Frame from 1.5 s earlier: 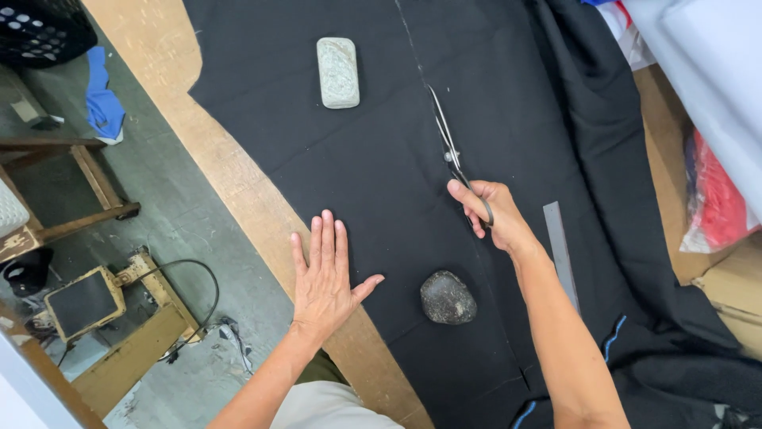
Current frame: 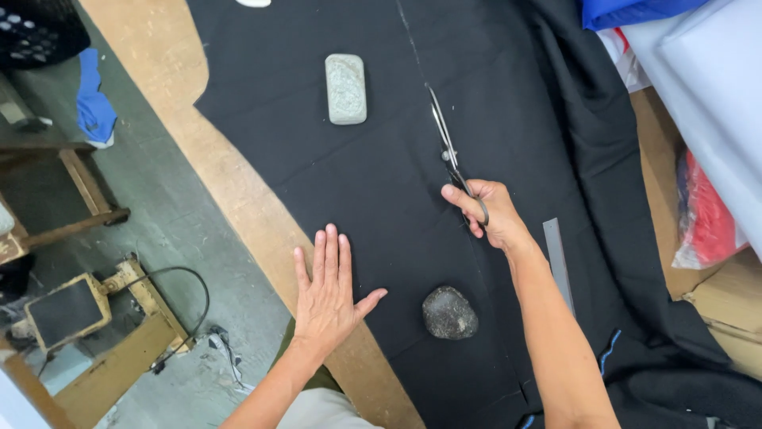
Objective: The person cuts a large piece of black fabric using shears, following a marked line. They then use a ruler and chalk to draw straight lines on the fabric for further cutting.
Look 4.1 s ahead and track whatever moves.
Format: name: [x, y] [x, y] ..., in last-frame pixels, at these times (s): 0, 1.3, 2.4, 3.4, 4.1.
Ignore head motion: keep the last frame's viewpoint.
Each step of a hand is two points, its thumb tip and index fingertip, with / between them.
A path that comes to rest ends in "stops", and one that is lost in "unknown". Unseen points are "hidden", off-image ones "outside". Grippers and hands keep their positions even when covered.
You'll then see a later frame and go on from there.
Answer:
metal shears with black handles: [451, 160] [452, 159] [450, 149] [449, 137] [449, 126]
left hand: [389, 294]/[346, 236] [269, 72]/outside [272, 75]/outside stops
right hand: [444, 188]/[465, 210] [441, 194]/[461, 211] [448, 179]/[462, 203] [445, 170]/[462, 193] [445, 158]/[462, 181]

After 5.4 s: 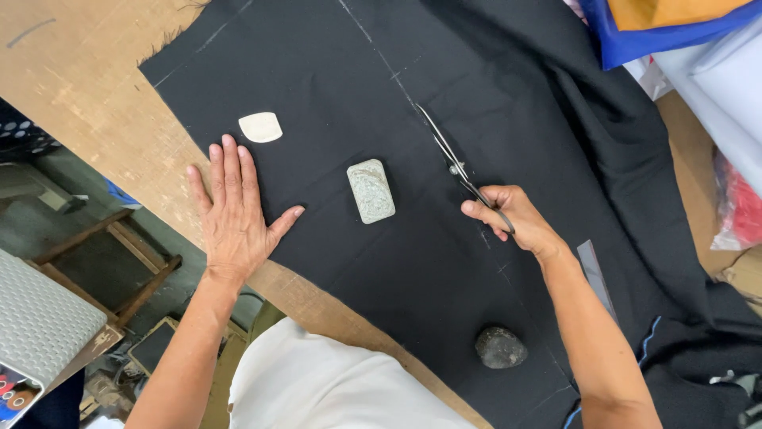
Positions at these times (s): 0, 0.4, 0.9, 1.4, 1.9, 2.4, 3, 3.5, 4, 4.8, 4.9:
metal shears with black handles: [458, 169] [458, 165] [450, 157] [441, 142] [438, 135] [432, 124] [420, 105] [411, 87] [407, 77] [388, 55] [387, 55]
right hand: [462, 207]/[484, 222] [464, 200]/[485, 217] [454, 199]/[479, 211] [446, 176]/[468, 196] [443, 169]/[465, 189] [438, 165]/[463, 180] [427, 149]/[453, 162] [420, 126]/[446, 143] [417, 115]/[445, 134] [397, 94]/[427, 113] [395, 98]/[427, 113]

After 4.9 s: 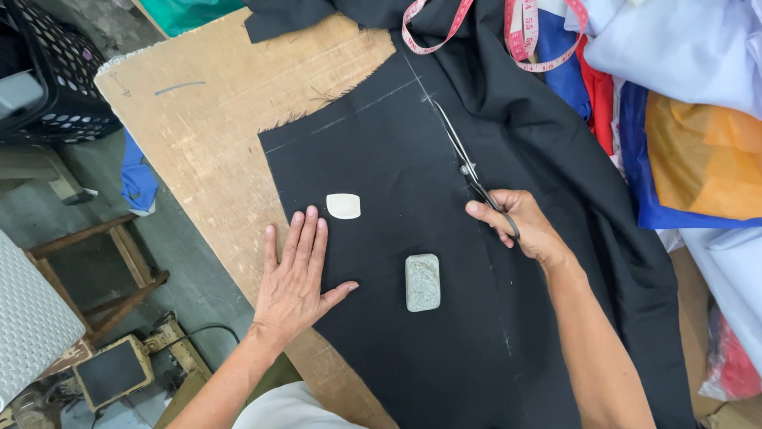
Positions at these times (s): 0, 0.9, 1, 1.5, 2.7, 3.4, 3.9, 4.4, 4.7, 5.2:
metal shears with black handles: [468, 170] [461, 153] [459, 149] [456, 143] [446, 115] [444, 104] [447, 93] [513, 259] outside [435, 379]
left hand: [359, 285]/[327, 221] [359, 286]/[326, 221] [358, 285]/[323, 221] [360, 285]/[324, 221] [361, 283]/[325, 218] [360, 285]/[323, 220] [359, 283]/[323, 219] [351, 294]/[316, 225] [344, 286]/[312, 228] [256, 146]/[276, 135]
right hand: [467, 207]/[491, 225] [463, 190]/[488, 209] [461, 181]/[494, 202] [456, 179]/[498, 190] [447, 152]/[491, 161] [444, 143]/[495, 144] [445, 135]/[497, 138] [499, 299]/[514, 310] outside [399, 402]/[381, 415]

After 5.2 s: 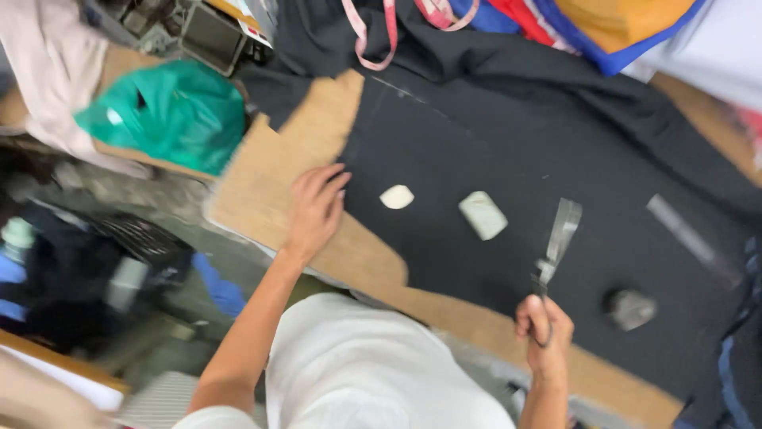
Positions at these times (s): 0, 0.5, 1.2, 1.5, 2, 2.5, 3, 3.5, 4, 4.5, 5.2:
metal shears with black handles: [545, 269] [352, 284] [306, 242] [303, 238] [308, 237] [310, 236] [311, 233] [312, 226] [315, 221] [320, 214] [327, 199]
left hand: [340, 191]/[348, 176] [321, 169]/[336, 165] [319, 177]/[325, 174] [320, 170]/[319, 172] [318, 168]/[320, 174] [318, 167]/[321, 174] [320, 169]/[321, 175] [318, 174]/[319, 177] [317, 175]/[323, 179] [318, 170]/[322, 175] [318, 167]/[320, 175]
right hand: [531, 299]/[524, 317] [362, 309]/[360, 334] [296, 263]/[280, 285] [287, 258]/[272, 280] [281, 254]/[274, 276] [282, 252]/[276, 274] [283, 250]/[278, 273] [288, 242]/[280, 267] [294, 236]/[282, 261] [297, 228]/[286, 253] [308, 212]/[296, 239]

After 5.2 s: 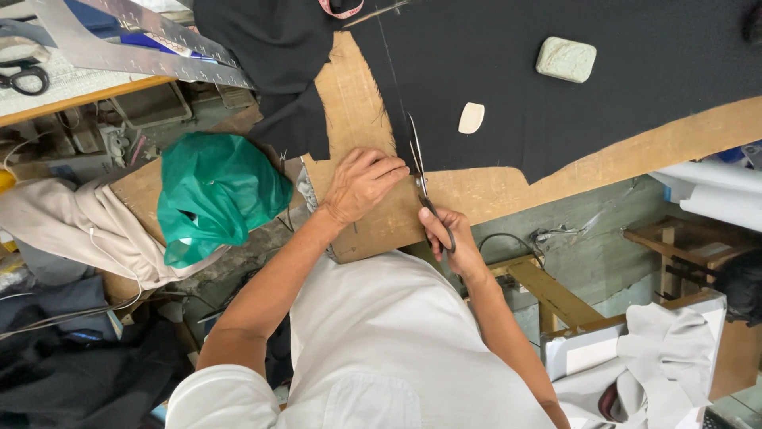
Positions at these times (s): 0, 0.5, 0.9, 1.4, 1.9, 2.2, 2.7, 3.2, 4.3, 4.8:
metal shears with black handles: [421, 184] [420, 171] [418, 162] [414, 144] [412, 125] [412, 120] [409, 108] [405, 93] [403, 79] [405, 97]
left hand: [402, 172]/[405, 174] [402, 173]/[403, 174] [401, 172]/[402, 172] [402, 171]/[401, 172] [402, 170]/[401, 173] [402, 169]/[400, 170] [402, 169]/[401, 170] [403, 168]/[401, 170] [404, 170]/[403, 172] [393, 156]/[403, 152]
right hand: [419, 209]/[428, 236] [418, 197]/[428, 224] [409, 194]/[428, 216] [408, 175]/[426, 199] [409, 152]/[424, 181] [410, 144]/[425, 176] [406, 139]/[424, 165] [403, 121]/[420, 151] [401, 104]/[422, 134] [404, 124]/[422, 152]

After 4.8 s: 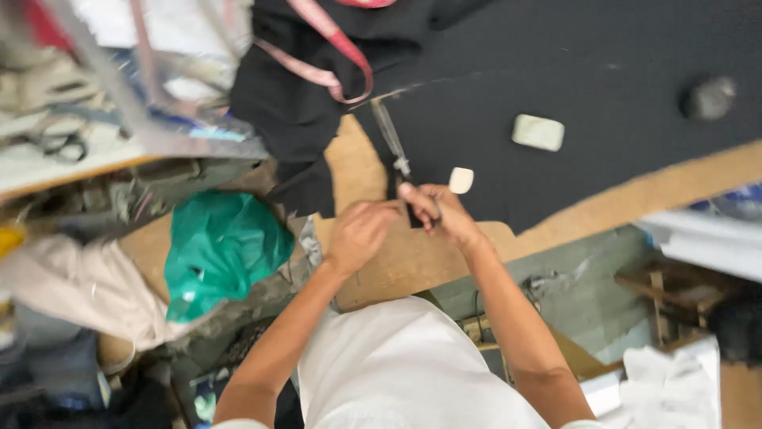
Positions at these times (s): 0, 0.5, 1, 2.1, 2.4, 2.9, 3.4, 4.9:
metal shears with black handles: [401, 166] [406, 243] [393, 225] [403, 234] [403, 234] [403, 234] hidden hidden
white tailor's chalk: [461, 180] [461, 180] [461, 180] [464, 173] [477, 171] [579, 175] [735, 141] outside
short metal ruler: outside outside outside outside outside outside [737, 71] [733, 106]
narrow black fabric strip: [389, 167] [364, 140] [364, 144] [364, 144] [364, 144] hidden hidden hidden
left hand: [393, 217]/[401, 214] [350, 170]/[349, 153] [407, 233]/[393, 201] [471, 185]/[467, 166] [486, 179]/[476, 165] [592, 183]/[582, 174] [741, 152]/[734, 140] outside
right hand: [402, 189]/[418, 212] [411, 280]/[435, 280] [421, 254]/[424, 247] [725, 77]/[725, 74] outside outside outside outside

